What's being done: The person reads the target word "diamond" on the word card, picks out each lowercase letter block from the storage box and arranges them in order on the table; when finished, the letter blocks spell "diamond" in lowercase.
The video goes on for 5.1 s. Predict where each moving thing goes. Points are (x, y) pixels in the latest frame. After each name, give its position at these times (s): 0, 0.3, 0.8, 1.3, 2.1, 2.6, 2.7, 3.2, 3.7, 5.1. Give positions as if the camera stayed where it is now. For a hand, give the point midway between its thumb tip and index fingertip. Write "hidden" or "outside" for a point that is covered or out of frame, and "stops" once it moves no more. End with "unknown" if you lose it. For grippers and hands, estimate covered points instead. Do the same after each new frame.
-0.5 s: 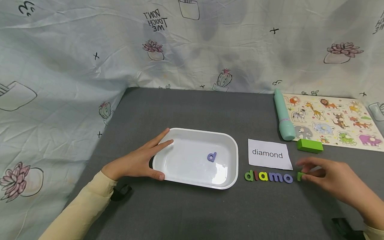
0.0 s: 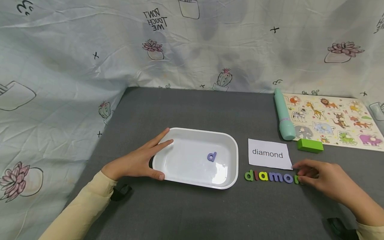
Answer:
purple letter d block: (212, 157) (212, 157) (212, 157) (212, 157) (209, 158) (207, 156) (209, 156) (221, 153) (266, 146) (313, 179)
right hand: (296, 176) (297, 174) (283, 158) (225, 167) (204, 161) (208, 157) (208, 156) (217, 156) (268, 141) (313, 173)

